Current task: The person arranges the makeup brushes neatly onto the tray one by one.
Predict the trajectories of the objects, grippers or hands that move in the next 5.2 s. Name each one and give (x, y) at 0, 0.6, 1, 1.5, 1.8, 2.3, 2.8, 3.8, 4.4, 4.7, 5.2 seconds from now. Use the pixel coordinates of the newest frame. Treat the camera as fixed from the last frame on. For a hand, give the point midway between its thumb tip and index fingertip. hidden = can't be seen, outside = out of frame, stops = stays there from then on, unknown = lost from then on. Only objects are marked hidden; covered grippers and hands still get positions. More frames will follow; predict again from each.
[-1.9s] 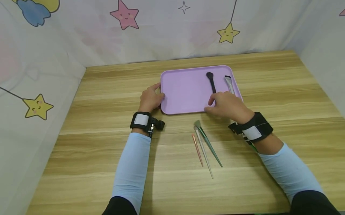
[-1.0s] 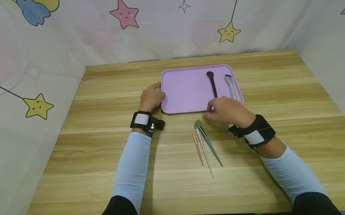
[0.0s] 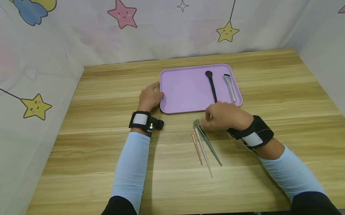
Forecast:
green-handled makeup brush: (208, 142) (208, 142) (207, 142) (209, 139) (209, 135) (207, 128) (204, 122) (200, 110) (200, 107) (200, 104) (201, 103)
right hand: (202, 125) (202, 132) (203, 136) (205, 135) (206, 132) (202, 126) (197, 119) (194, 108) (195, 106) (195, 104) (196, 102)

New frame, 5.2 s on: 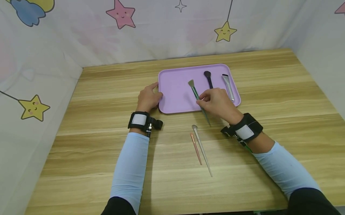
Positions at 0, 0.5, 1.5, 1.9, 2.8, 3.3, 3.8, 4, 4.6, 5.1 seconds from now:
green-handled makeup brush: (200, 103) (200, 101) (200, 96) (200, 96) (201, 97) (199, 94) (198, 93) stops
right hand: (195, 101) (195, 99) (195, 95) (195, 94) (195, 91) (195, 92) (195, 94) (195, 93) (195, 94) (196, 97)

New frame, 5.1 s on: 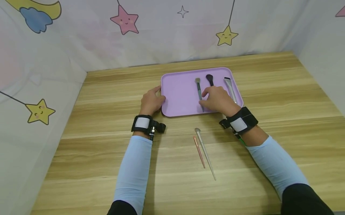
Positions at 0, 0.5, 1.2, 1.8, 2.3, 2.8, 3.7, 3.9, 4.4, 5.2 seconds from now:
right hand: (198, 100) (197, 103) (196, 108) (193, 112) (192, 115) (192, 116) (192, 121) (191, 122) (191, 123) (194, 128)

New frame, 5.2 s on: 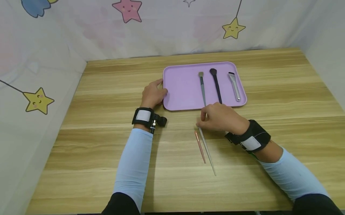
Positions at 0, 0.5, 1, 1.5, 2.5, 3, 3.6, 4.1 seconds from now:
slim white makeup brush: (207, 149) (207, 149) (207, 149) (208, 149) (208, 133) (206, 125) (202, 121) (202, 120)
right hand: (197, 123) (200, 129) (201, 133) (202, 136) (198, 129) (196, 121) (195, 117) (195, 115)

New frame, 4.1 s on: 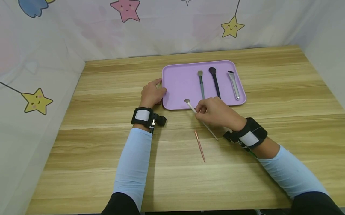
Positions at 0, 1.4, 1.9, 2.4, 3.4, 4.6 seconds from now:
slim white makeup brush: (201, 119) (201, 115) (200, 114) (200, 114) (199, 113) (198, 110)
right hand: (194, 114) (195, 109) (194, 108) (194, 108) (192, 108) (191, 103)

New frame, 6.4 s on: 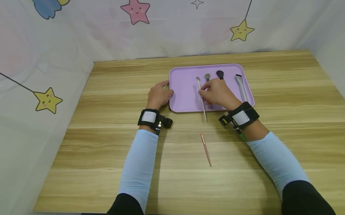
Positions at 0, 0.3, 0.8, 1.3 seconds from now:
slim white makeup brush: (202, 99) (201, 96) (197, 89) (197, 93)
right hand: (196, 93) (195, 89) (192, 83) (192, 90)

